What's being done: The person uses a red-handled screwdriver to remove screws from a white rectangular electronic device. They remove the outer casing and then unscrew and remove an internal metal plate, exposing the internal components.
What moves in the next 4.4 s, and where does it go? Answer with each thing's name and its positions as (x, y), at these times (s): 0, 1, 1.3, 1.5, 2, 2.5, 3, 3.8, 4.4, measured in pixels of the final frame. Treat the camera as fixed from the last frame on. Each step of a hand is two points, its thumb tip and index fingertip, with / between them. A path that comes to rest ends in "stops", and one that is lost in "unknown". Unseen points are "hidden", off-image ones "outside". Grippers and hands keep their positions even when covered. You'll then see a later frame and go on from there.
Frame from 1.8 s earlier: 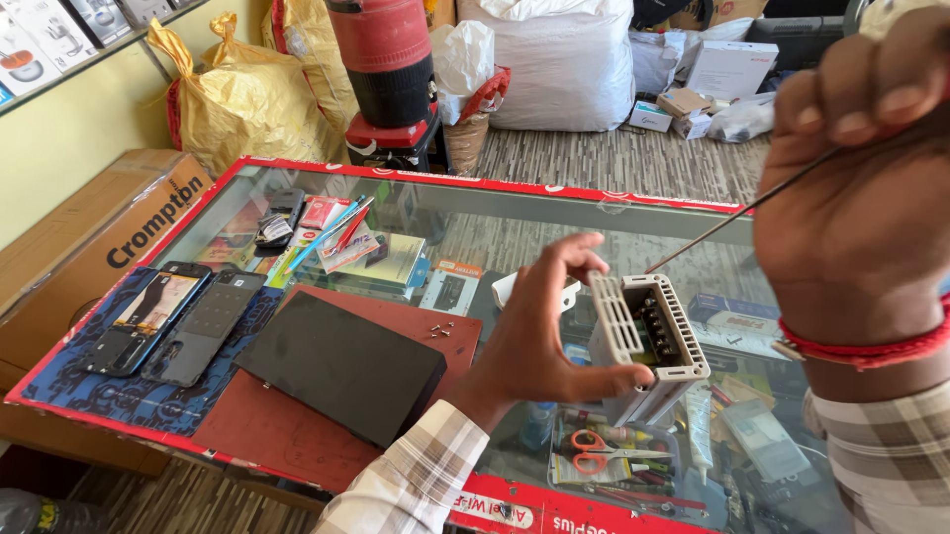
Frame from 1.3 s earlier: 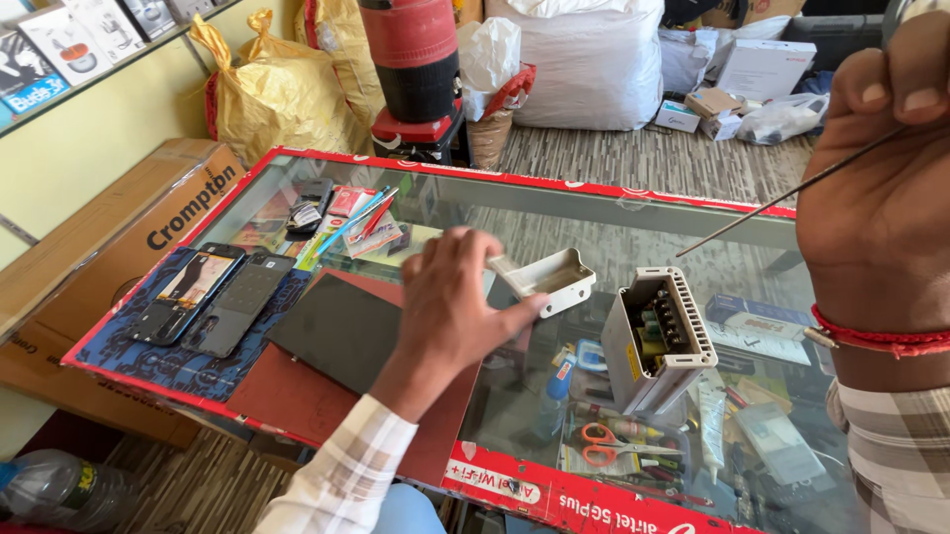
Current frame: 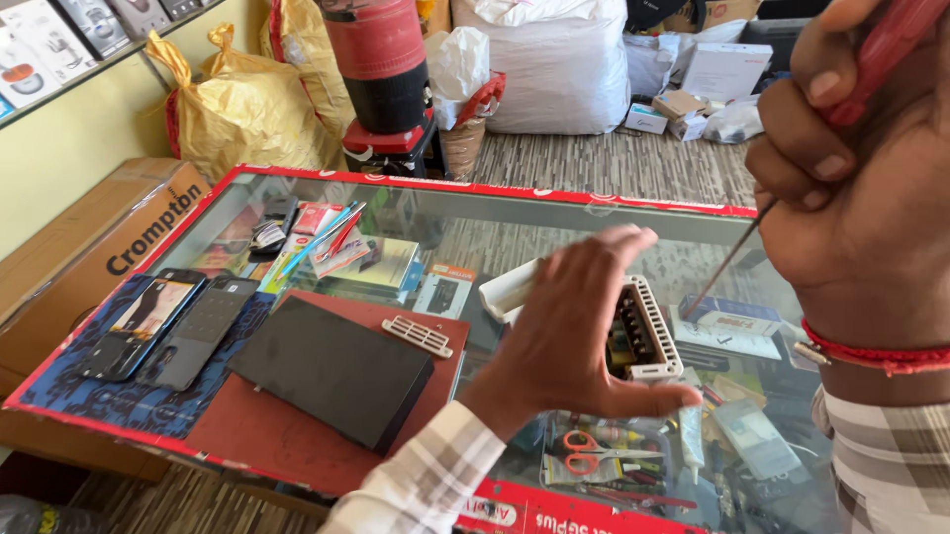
red-handled screwdriver: (824, 136) (626, 287) (660, 255) (643, 230) (614, 244) (609, 248) (648, 205) (636, 240) (624, 279)
power supply body with circuit board: (635, 349) (624, 331) (630, 332) (623, 340) stops
L-shaped white vent grille: (655, 323) (654, 304) (666, 271) (636, 264) (573, 262) (550, 305) (522, 242) (400, 313) (441, 298)
left hand: (683, 398)/(627, 244) (663, 373)/(591, 236) (665, 379)/(602, 241) (658, 361)/(583, 229) (629, 319)/(557, 211) (612, 305)/(565, 225) (529, 237)/(498, 260) (390, 327)/(394, 295) (614, 372)/(562, 218)
right hand: (940, 29)/(853, 87) (650, 370)/(592, 241) (649, 341)/(617, 204) (612, 323)/(606, 161) (581, 330)/(563, 170) (573, 322)/(563, 190) (590, 256)/(620, 185) (599, 303)/(615, 218) (644, 373)/(587, 241)

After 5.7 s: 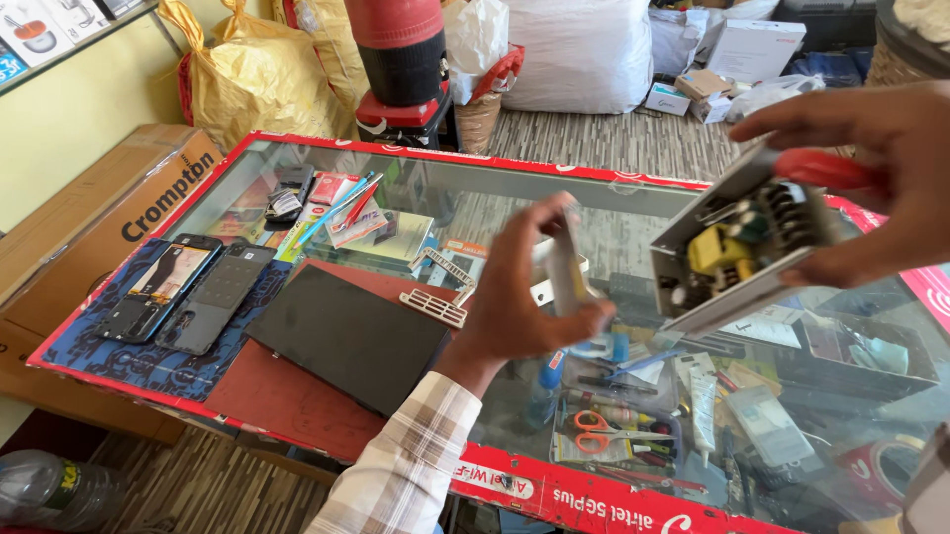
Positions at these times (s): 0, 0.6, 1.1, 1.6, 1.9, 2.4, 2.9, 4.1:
red-handled screwdriver: (828, 171) (713, 214) (687, 232) (773, 205) (834, 211) (801, 232) (840, 228) (827, 278)
power supply body with circuit board: (742, 245) (670, 274) (645, 289) (675, 272) (661, 360) (657, 380) (662, 388) (654, 395)
white cover plate with yellow sticker: (566, 270) (429, 260) (427, 266) (413, 264) stops
left hand: (609, 307)/(566, 200) (428, 304)/(446, 218) (446, 300)/(451, 211) (641, 362)/(644, 219) (617, 418)/(660, 302) (618, 452)/(634, 325) (611, 460)/(647, 343) (604, 453)/(626, 333)
right hand: (795, 275)/(744, 138) (702, 306)/(662, 177) (689, 331)/(633, 196) (776, 281)/(702, 159) (849, 145)/(794, 167) (885, 191)/(813, 223) (894, 201)/(816, 219) (920, 188)/(830, 249)

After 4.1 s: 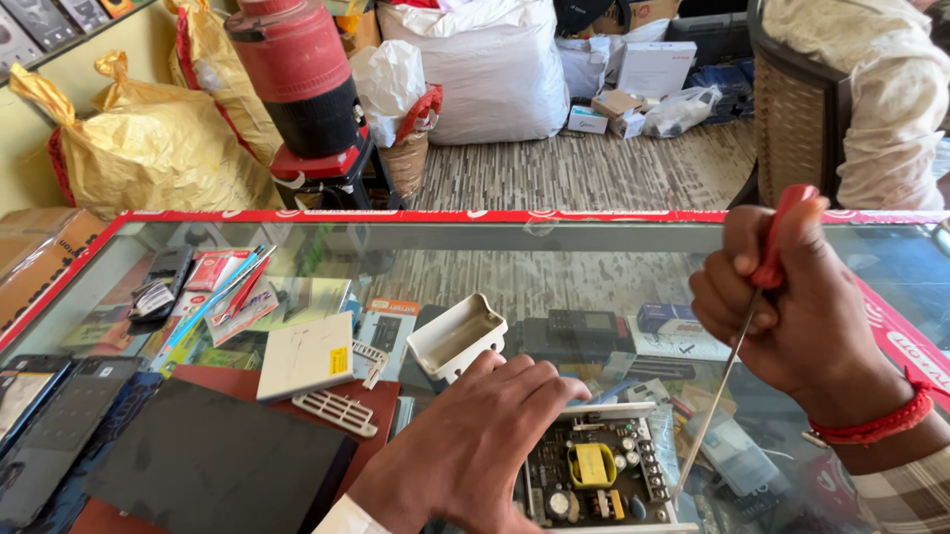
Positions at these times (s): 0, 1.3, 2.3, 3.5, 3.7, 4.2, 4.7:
red-handled screwdriver: (754, 304) hidden (795, 336) (762, 325) (745, 344) (824, 289) (754, 333)
left hand: outside/(566, 387) (574, 533)/(570, 402) (566, 533)/(564, 396) (564, 532)/(563, 399) (565, 530)/(564, 398) outside/(563, 397) (572, 524)/(567, 402)
right hand: (823, 203)/(751, 272) outside (819, 273)/(793, 335) (774, 238)/(769, 313) (762, 246)/(763, 316) (868, 219)/(824, 296) (839, 271)/(769, 320)

